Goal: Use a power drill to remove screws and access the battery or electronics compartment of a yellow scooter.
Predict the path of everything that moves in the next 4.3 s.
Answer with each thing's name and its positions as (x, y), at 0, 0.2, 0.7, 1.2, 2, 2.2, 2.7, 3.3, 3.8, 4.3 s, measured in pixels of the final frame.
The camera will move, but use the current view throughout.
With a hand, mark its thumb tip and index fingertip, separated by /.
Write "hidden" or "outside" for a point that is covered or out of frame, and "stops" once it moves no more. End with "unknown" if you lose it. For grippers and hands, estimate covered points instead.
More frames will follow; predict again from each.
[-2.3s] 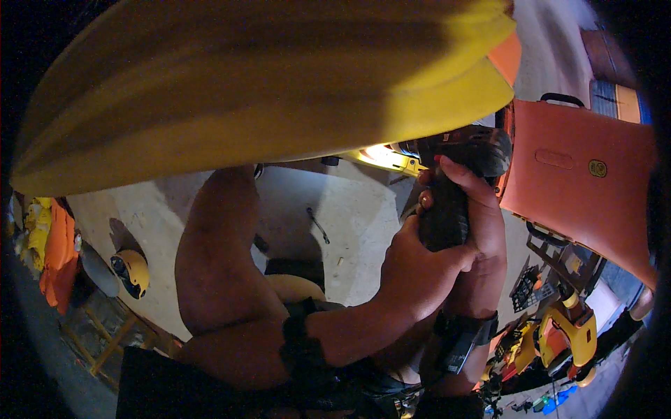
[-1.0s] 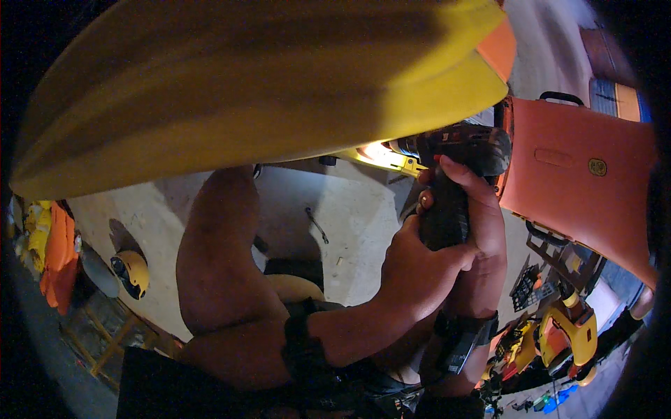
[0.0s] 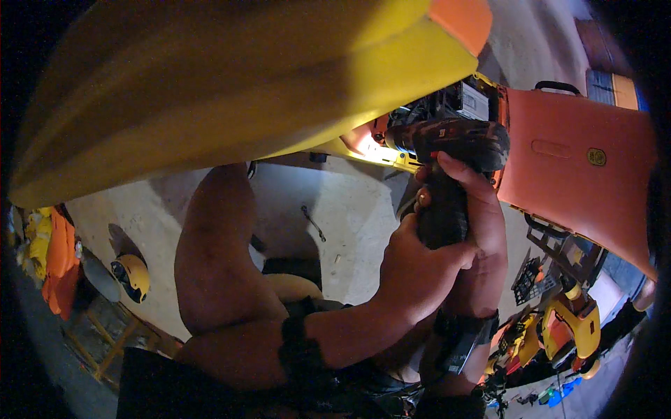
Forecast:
left hand: (466, 251)/(447, 234) (468, 249)/(448, 232) (465, 249)/(441, 219) (465, 249)/(445, 223) (465, 252)/(444, 232) (467, 253)/(448, 236) (472, 249)/(449, 231) (467, 247)/(444, 226) stops

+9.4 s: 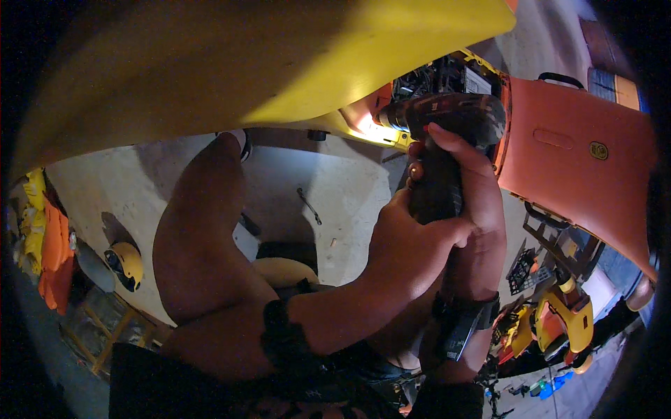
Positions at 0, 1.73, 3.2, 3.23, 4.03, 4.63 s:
black cordless drill: (443, 134) (449, 134) (455, 136) (458, 138) (442, 135) (454, 156)
left hand: (461, 230)/(442, 202) (465, 228)/(444, 211) (469, 230)/(444, 203) (468, 231)/(443, 201) (466, 224)/(446, 211) (462, 241)/(441, 224)
right hand: (431, 128)/(421, 129) (440, 127)/(432, 126) (444, 128)/(435, 128) (443, 127)/(434, 127) (433, 128)/(424, 128) (444, 139)/(432, 141)

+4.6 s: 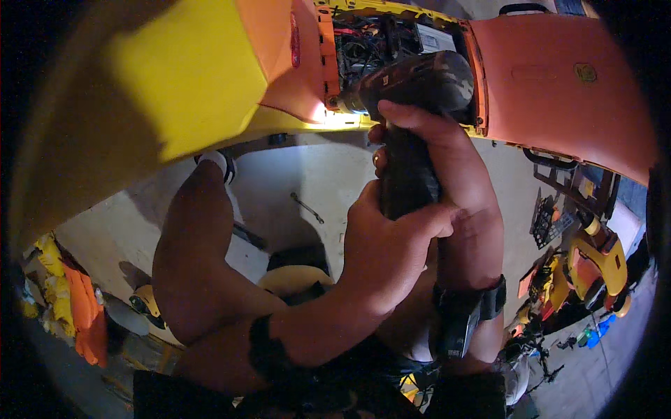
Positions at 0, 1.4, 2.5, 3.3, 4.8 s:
black cordless drill: (409, 117) (450, 141) (445, 136) stops
left hand: (444, 212)/(421, 197) (478, 238)/(444, 201) (482, 216)/(441, 186) stops
right hand: (387, 102)/(381, 109) (445, 126)/(432, 126) (440, 120)/(428, 124) (437, 123)/(427, 127) (436, 119)/(425, 121)

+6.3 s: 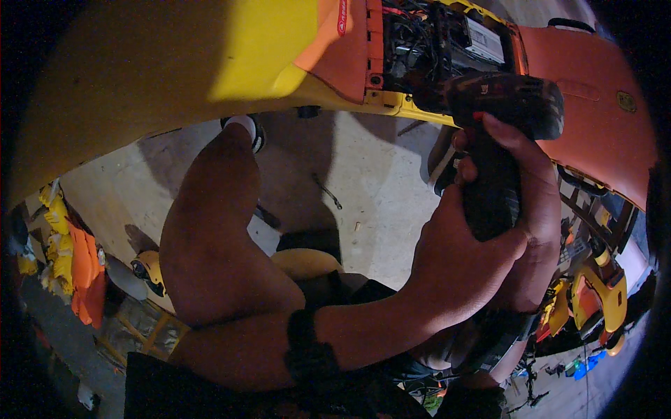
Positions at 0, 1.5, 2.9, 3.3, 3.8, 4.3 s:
black cordless drill: (491, 132) (486, 127) (489, 129) (484, 128) (473, 122) (484, 127)
right hand: (491, 114)/(473, 113) (488, 111)/(472, 112) (489, 112)/(474, 114) (484, 113)/(468, 114) (476, 108)/(461, 109) (483, 111)/(470, 111)

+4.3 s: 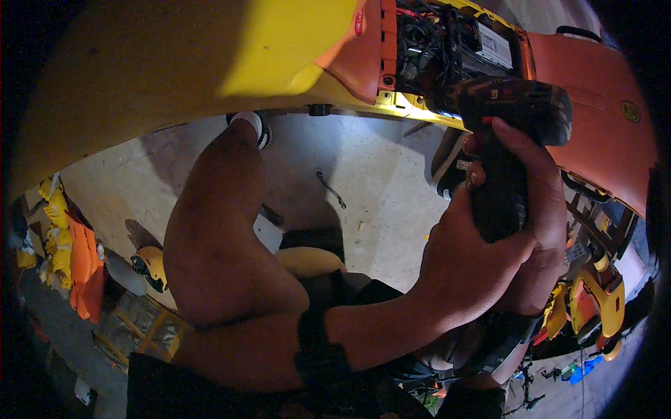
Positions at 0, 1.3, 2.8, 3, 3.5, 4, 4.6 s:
left hand: (522, 237)/(485, 195) (522, 237)/(487, 188) (525, 240)/(491, 192) (524, 238)/(489, 192) (524, 237)/(492, 190) (525, 237)/(491, 190) (528, 238)/(496, 187)

